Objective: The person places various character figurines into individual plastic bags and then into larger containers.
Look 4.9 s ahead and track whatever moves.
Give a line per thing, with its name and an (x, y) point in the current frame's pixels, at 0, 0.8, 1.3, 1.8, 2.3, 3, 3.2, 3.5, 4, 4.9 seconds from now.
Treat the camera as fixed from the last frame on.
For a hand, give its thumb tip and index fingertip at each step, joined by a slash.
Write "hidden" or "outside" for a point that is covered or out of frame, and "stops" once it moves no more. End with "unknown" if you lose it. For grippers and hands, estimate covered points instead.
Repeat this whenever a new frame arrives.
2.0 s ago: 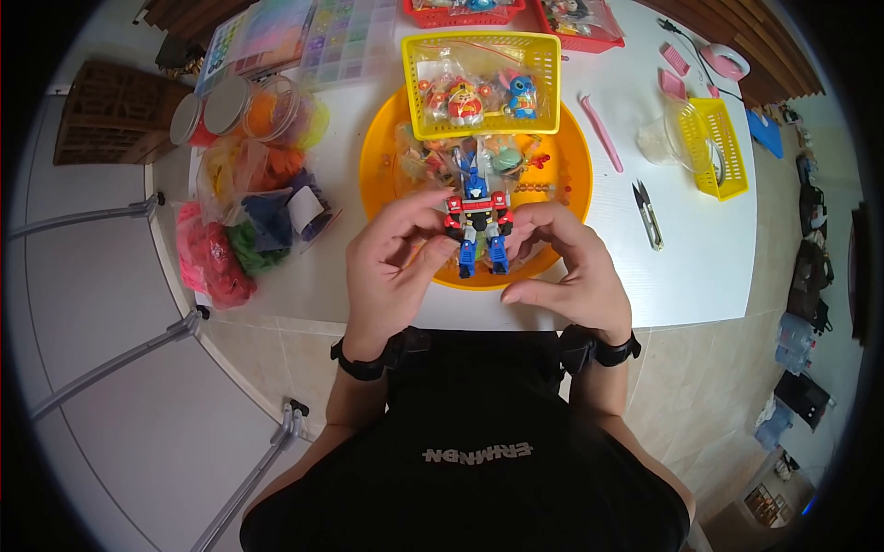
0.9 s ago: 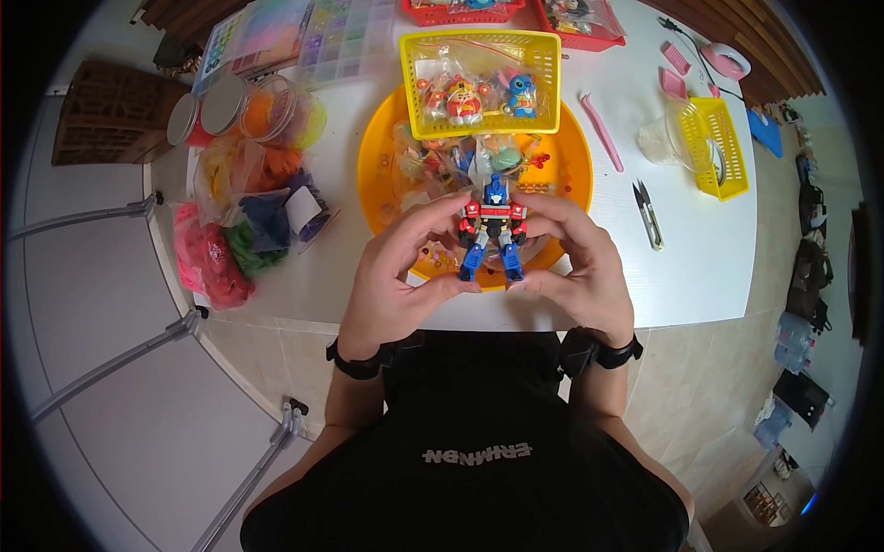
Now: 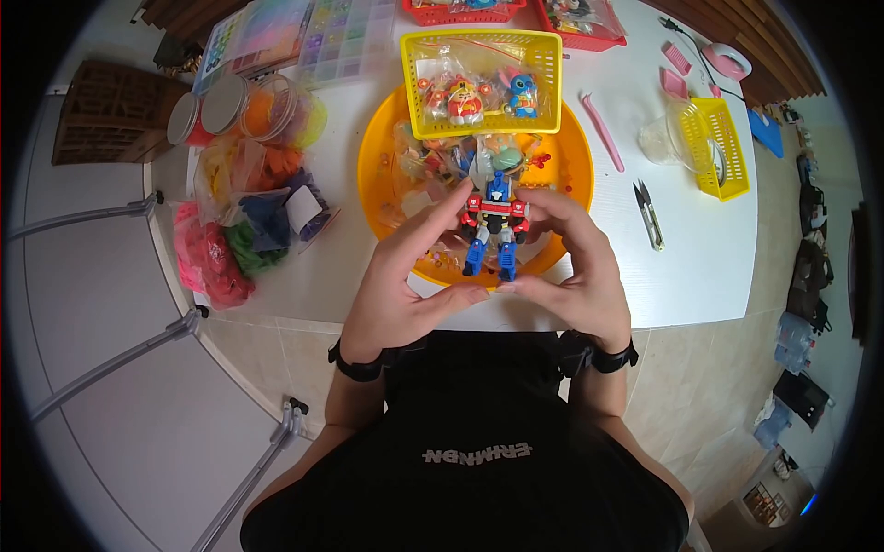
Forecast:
red and blue robot figurine: (495, 224) (489, 242) (488, 241) (493, 247) (486, 242) (499, 234) (497, 234) (499, 253) (586, 201) (528, 225)
clear zip bag: hidden (440, 215) (440, 215) (440, 215) (440, 215) (440, 215) (440, 215) (440, 215) (444, 214) (466, 239)
left hand: (486, 289)/(465, 187) (469, 254)/(516, 221) (479, 265)/(505, 231) (511, 280)/(532, 250) (493, 272)/(513, 236) (477, 251)/(473, 217) (461, 242)/(473, 215) (471, 257)/(477, 239) (489, 259)/(471, 181) (508, 273)/(473, 201)
right hand: (500, 291)/(517, 195) (531, 215)/(501, 189) (516, 223)/(495, 199) (512, 227)/(500, 199) (511, 220)/(496, 195) (584, 182)/(485, 171) (585, 182)/(485, 171) (517, 236)/(498, 218) (622, 191)/(611, 178) (558, 217)/(563, 204)

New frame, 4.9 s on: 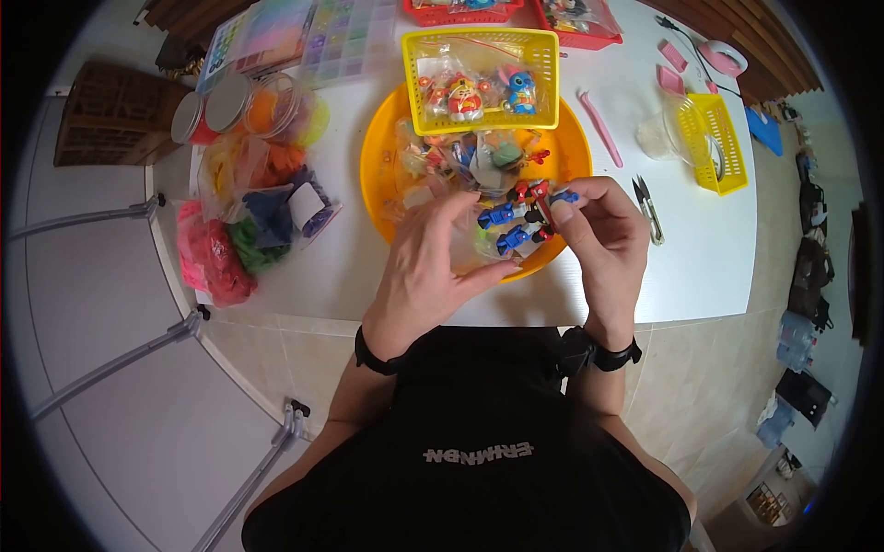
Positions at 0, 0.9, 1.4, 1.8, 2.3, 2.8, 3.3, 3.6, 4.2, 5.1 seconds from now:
red and blue robot figurine: (528, 215) (492, 232) (477, 239) (484, 252) (482, 256) (487, 253) (478, 260) (457, 270) (465, 282) (447, 273)
clear zip bag: (467, 228) (479, 237) (471, 239) (477, 253) (481, 252) (482, 243) (479, 247) (467, 253) (472, 268) (460, 256)
left hand: (509, 265)/(474, 193) (503, 260)/(474, 184) (501, 254)/(475, 187) (455, 234)/(466, 217) (468, 235)/(469, 226) (441, 217)/(444, 210) (439, 218)/(441, 210) (442, 220)/(444, 212) (459, 236)/(460, 227) (429, 218)/(435, 216)
right hand: (557, 207)/(561, 194) (506, 224)/(516, 208) (485, 237)/(490, 215) (495, 256)/(491, 229) (498, 247)/(488, 229) (514, 221)/(510, 210) (523, 227)/(506, 211) (518, 250)/(502, 228) (512, 280)/(485, 267) (504, 281)/(508, 272)

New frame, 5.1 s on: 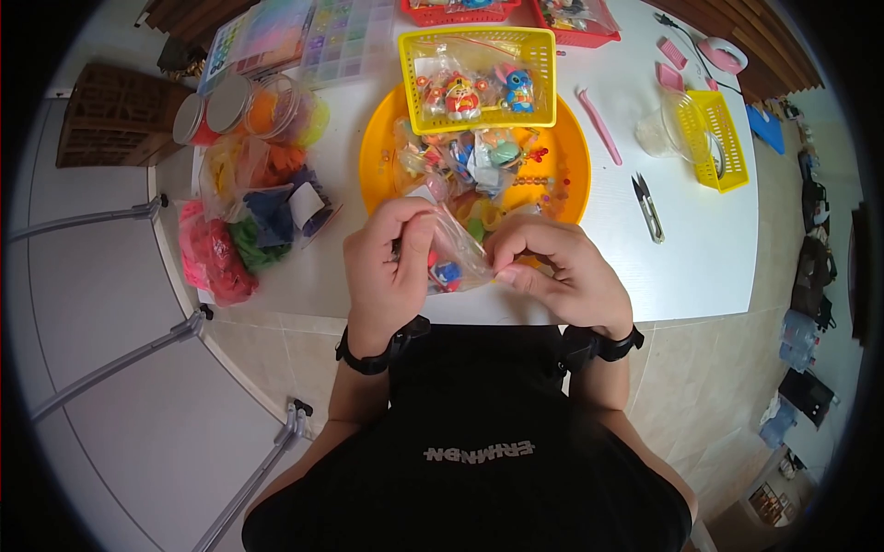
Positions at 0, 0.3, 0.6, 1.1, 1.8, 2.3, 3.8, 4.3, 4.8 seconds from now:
red and blue robot figurine: (443, 270) (453, 268) (456, 255) (471, 257) (484, 244) (489, 243) (480, 237) (481, 244) (487, 242)
clear zip bag: (454, 253) (458, 247) (454, 240) (467, 244) (479, 232) (488, 231) (482, 229) (481, 237) (484, 237)
left hand: (426, 216)/(432, 214) (409, 207)/(419, 216) (396, 204)/(413, 212) (449, 227)/(449, 211) (453, 214)/(450, 202) (476, 211)/(476, 198) (463, 214)/(462, 200) (469, 223)/(471, 205) (453, 211)/(473, 196)
right hand: (500, 279)/(504, 269) (511, 227)/(504, 222) (498, 221)/(492, 212) (494, 223)/(493, 216) (503, 207)/(503, 198) (503, 205)/(501, 198) (497, 210)/(501, 205) (496, 215)/(499, 209) (509, 204)/(509, 199)

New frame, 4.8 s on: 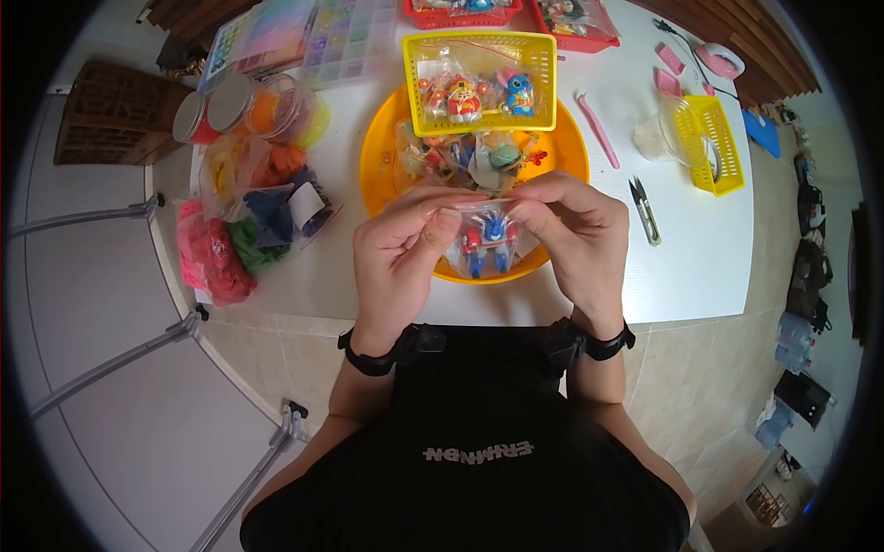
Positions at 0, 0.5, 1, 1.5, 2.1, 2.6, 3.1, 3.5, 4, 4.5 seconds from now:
red and blue robot figurine: (490, 243) (482, 233) (529, 110) (504, 88) (495, 87) (506, 90) stops
clear zip bag: (488, 237) (478, 223) (520, 95) (496, 79) (482, 77) (501, 82) stops
yellow and green banana figurine: hidden hidden (477, 227) (477, 227) (477, 227) (477, 227) (465, 240) (487, 211) (497, 209) (497, 210)
clear zip bag: hidden hidden (476, 233) (476, 233) (476, 233) (476, 233) (460, 240) (475, 201) (477, 191) (481, 212)
left hand: (456, 212)/(475, 198) (438, 200)/(465, 191) (432, 193)/(438, 160) (422, 207)/(436, 191) (405, 214)/(416, 194) (392, 218)/(405, 201) (400, 214)/(415, 200) (459, 227)/(449, 189) (423, 190)/(453, 188) (452, 209)/(459, 209)
right hand: (511, 206)/(511, 201) (489, 234)/(499, 181) (531, 102)/(548, 81) (517, 78)/(530, 56) (509, 99)/(501, 86) (490, 224)/(468, 196) (474, 240)/(447, 202) (498, 199)/(484, 175) (503, 179)/(489, 170) (493, 180)/(478, 169)

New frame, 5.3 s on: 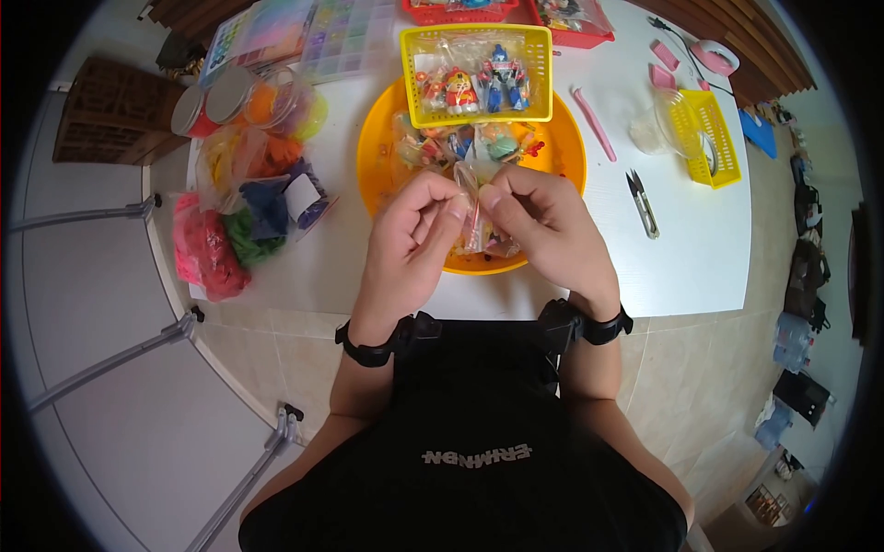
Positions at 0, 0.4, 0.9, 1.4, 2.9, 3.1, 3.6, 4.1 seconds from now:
yellow and green banana figurine: hidden hidden hidden (483, 202) (455, 212) (458, 206) (469, 209) (479, 196)
clear zip bag: (475, 214) (479, 217) (479, 228) (479, 216) (492, 216) (494, 207) (501, 212) (512, 203)
left hand: (461, 205)/(463, 207) (469, 207)/(468, 209) (474, 205)/(468, 220) (460, 203)/(450, 215) (471, 224)/(460, 187) (468, 226)/(457, 177) (479, 230)/(468, 178) (432, 207)/(433, 204)
right hand: (485, 196)/(495, 223) (492, 204)/(495, 221) (487, 217)/(495, 224) (498, 216)/(513, 220) (522, 221)/(511, 204) (521, 209)/(518, 192) (517, 233)/(501, 186) (512, 222)/(509, 179)

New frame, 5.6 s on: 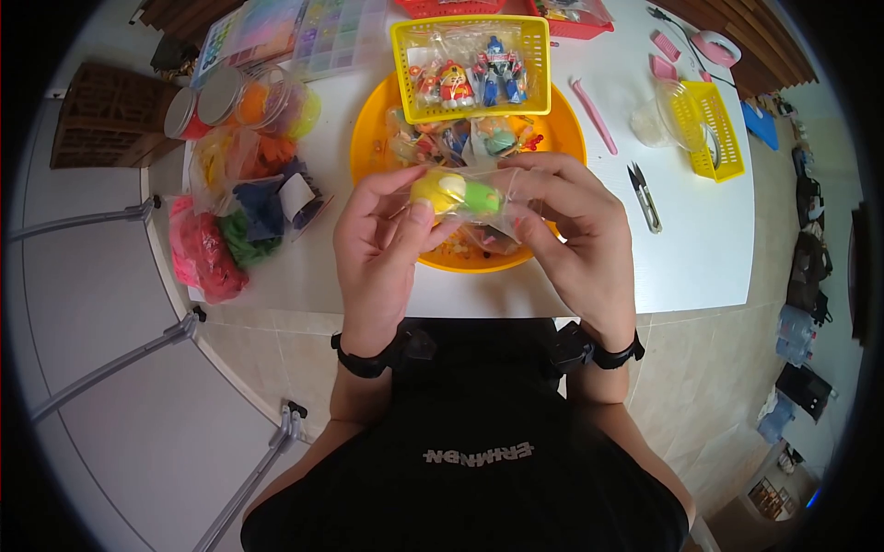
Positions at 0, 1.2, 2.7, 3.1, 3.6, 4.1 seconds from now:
yellow and green banana figurine: (456, 195) (454, 210) (530, 165) (490, 215) (469, 207) (477, 207)
clear zip bag: (481, 201) (488, 214) (449, 193) (443, 219) hidden hidden
left hand: (419, 203)/(422, 165) (418, 229)/(414, 183) (405, 188)/(409, 183) (478, 257)/(464, 172) (482, 247)/(455, 181) (478, 251)/(457, 184)
right hand: (518, 217)/(505, 184) (515, 201)/(522, 187) (549, 166)/(537, 136) (498, 204)/(489, 166) (498, 239)/(496, 188) (503, 241)/(502, 201)

